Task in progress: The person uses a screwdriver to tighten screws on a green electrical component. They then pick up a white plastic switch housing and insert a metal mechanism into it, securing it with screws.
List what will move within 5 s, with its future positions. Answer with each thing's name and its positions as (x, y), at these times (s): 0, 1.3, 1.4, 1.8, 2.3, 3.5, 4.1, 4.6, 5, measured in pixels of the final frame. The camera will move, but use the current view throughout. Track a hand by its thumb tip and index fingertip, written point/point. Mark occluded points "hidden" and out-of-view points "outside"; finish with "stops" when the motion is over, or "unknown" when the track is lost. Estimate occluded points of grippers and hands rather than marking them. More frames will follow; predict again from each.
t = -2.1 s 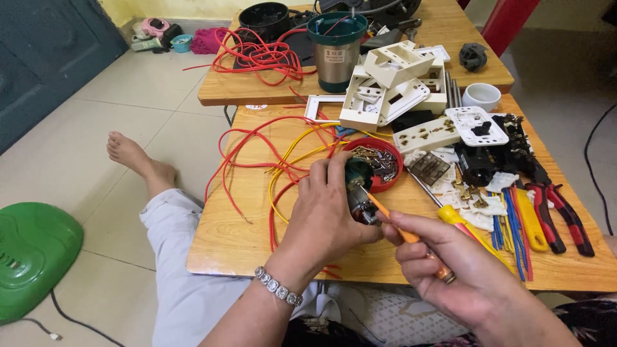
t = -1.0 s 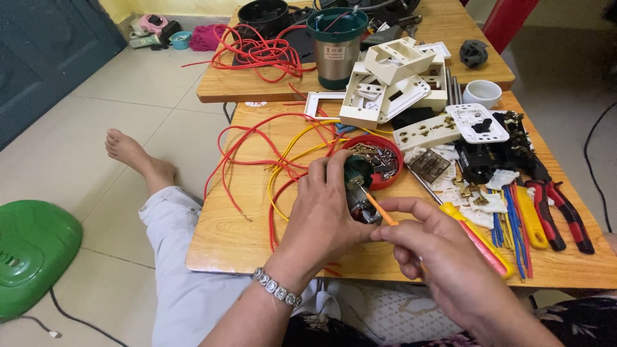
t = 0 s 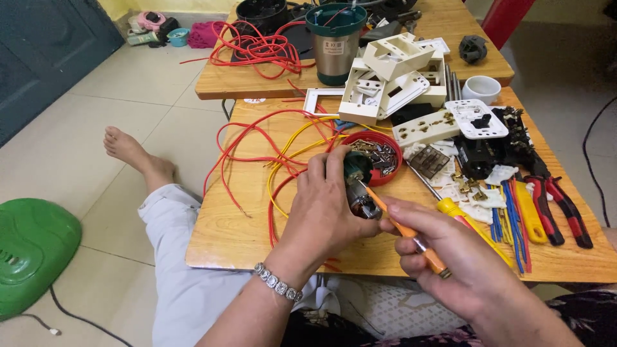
orange tester screwdriver: (405, 229) (395, 219) (394, 218) (400, 230) (398, 229) (401, 225) (399, 227) (397, 231) (402, 225)
right hand: (397, 210)/(379, 203) (386, 217)/(374, 202) (389, 215)/(372, 200) (391, 207)/(372, 195) (386, 219)/(370, 194) (402, 213)/(387, 210) (397, 213)/(383, 200) (394, 213)/(382, 204) (406, 211)/(394, 215)

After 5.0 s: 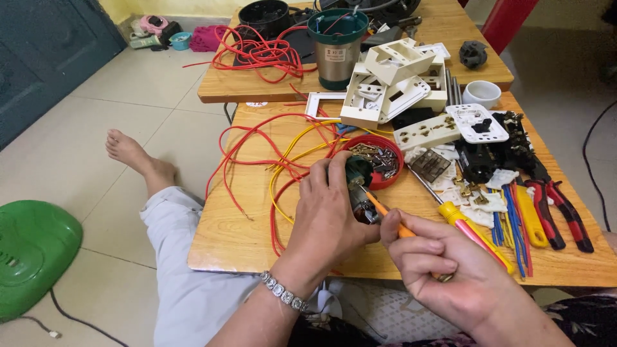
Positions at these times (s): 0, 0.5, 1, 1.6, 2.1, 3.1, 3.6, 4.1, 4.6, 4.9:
orange tester screwdriver: (403, 229) (395, 233) (397, 236) (400, 237) (393, 226) (398, 228) (398, 228) (399, 224) (400, 234) (391, 226)
left hand: (390, 221)/(344, 151) (375, 237)/(346, 153) (383, 237)/(345, 152) (374, 230)/(345, 152) stops
right hand: (407, 215)/(395, 219) (388, 224)/(381, 212) (392, 222)/(386, 210) (390, 225)/(379, 208) (385, 233)/(379, 205) (392, 236)/(385, 212) (394, 237)/(385, 213) (395, 235)/(385, 207) (398, 220)/(378, 209) (387, 227)/(376, 211)

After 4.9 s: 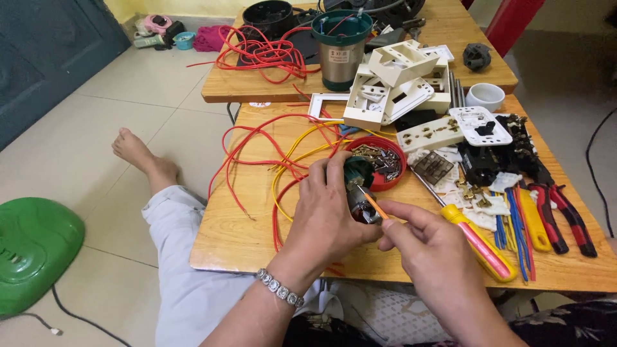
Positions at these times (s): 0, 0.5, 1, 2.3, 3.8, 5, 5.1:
orange tester screwdriver: (394, 227) (398, 226) (400, 229) (391, 232) (389, 229) (390, 235) (388, 237)
right hand: (391, 227)/(380, 211) (403, 215)/(384, 207) (409, 219)/(402, 221) (400, 219)/(391, 226) (391, 215)/(386, 228) (392, 220)/(383, 225) (386, 223)/(379, 221)

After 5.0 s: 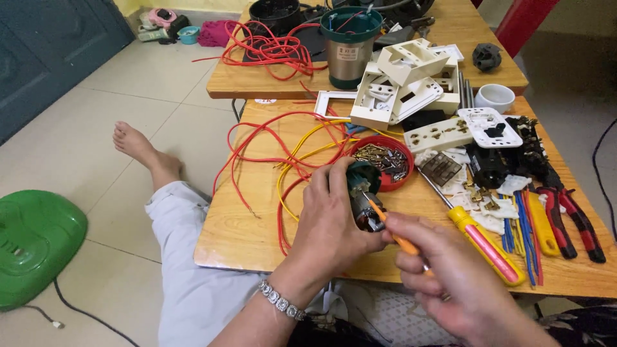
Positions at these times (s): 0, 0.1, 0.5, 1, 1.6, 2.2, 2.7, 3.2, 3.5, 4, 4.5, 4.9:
small motor on round green base: (362, 196) (361, 196) (347, 205) (366, 204) (377, 217) (381, 214) (376, 216) (377, 216) (376, 218) (378, 215) (365, 203) (334, 189)
orange tester screwdriver: (403, 242) (401, 243) (422, 203) (405, 205) stops
left hand: (387, 234)/(347, 158) (386, 235)/(345, 159) (365, 209)/(316, 170) (343, 173)/(365, 182) (364, 178)/(355, 192) (392, 229)/(378, 187) (383, 230)/(366, 188) (393, 214)/(382, 185) (386, 209)/(381, 191) (389, 232)/(370, 172) (380, 207)/(357, 176) (317, 183)/(329, 185)
right hand: (400, 223)/(390, 227) (394, 225)/(386, 223) (418, 203)/(416, 200) (427, 225)/(426, 206) (398, 235)/(402, 212) (401, 227)/(409, 200) (422, 214)/(416, 205) (417, 218)/(411, 210) (415, 218)/(409, 212) (418, 217)/(412, 211) stops

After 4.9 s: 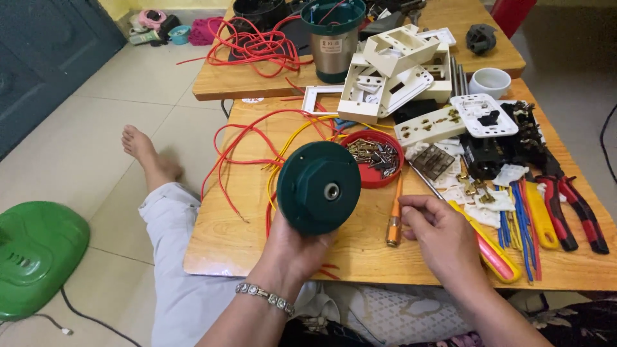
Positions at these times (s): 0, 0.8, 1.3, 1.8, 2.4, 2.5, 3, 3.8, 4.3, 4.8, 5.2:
small motor on round green base: (319, 189) (267, 117) (277, 97) (278, 118) stops
orange tester screwdriver: (396, 207) (396, 207) (396, 207) (396, 207) (396, 207) (396, 207) (396, 207) (396, 207) (426, 208) (432, 208) (432, 208)
brown square switch housing: (433, 161) (433, 161) (433, 161) (433, 161) (433, 161) (433, 161) (433, 161) (437, 165) (431, 166) (444, 156) (383, 202)
left hand: (300, 184)/(314, 185) (269, 111)/(252, 99) (284, 96)/(263, 82) (298, 133)/(270, 102) (376, 222)/(371, 194) (375, 223)/(371, 197) (374, 222)/(368, 200) (384, 225)/(377, 221) (426, 258)/(430, 223) (370, 213)/(359, 175) (348, 214)/(348, 175)
right hand: (408, 213)/(399, 207) (405, 210)/(397, 205) (402, 206)/(396, 201) (401, 208)/(395, 203) (401, 216)/(392, 211) (402, 214)/(395, 209) (428, 179)/(446, 167) (443, 187)/(447, 183) (444, 184)/(444, 181) (448, 174)/(453, 176) (398, 222)/(399, 216)

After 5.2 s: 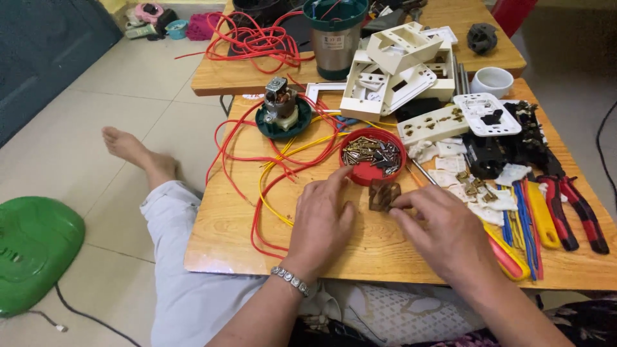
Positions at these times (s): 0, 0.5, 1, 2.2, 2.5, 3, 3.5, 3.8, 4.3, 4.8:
brown square switch housing: (384, 196) (378, 200) (384, 200) (385, 204) (386, 205) (388, 210) (384, 209) (384, 209) stops
brass contact piece: hidden hidden (486, 192) (472, 174) (468, 169) (388, 194) (377, 206) stops
brass contact piece: (467, 183) (467, 183) (467, 183) (467, 183) (467, 183) (467, 183) (467, 183) (467, 183) (467, 183) (484, 179)
left hand: (348, 208)/(349, 167) (372, 226)/(363, 181) (374, 221)/(362, 187) (382, 224)/(364, 187) (384, 225)/(367, 188) (390, 230)/(371, 198) (385, 229)/(370, 197) (388, 229)/(368, 197) (388, 229)/(368, 189) (388, 229)/(370, 191)
right hand: (399, 216)/(400, 210) (430, 193)/(428, 183) (477, 200)/(488, 188) (516, 180)/(522, 187) (490, 179)/(493, 164) (401, 204)/(406, 182) (380, 226)/(383, 199) (399, 214)/(404, 195) (473, 190)/(487, 197) (485, 189)/(493, 187)

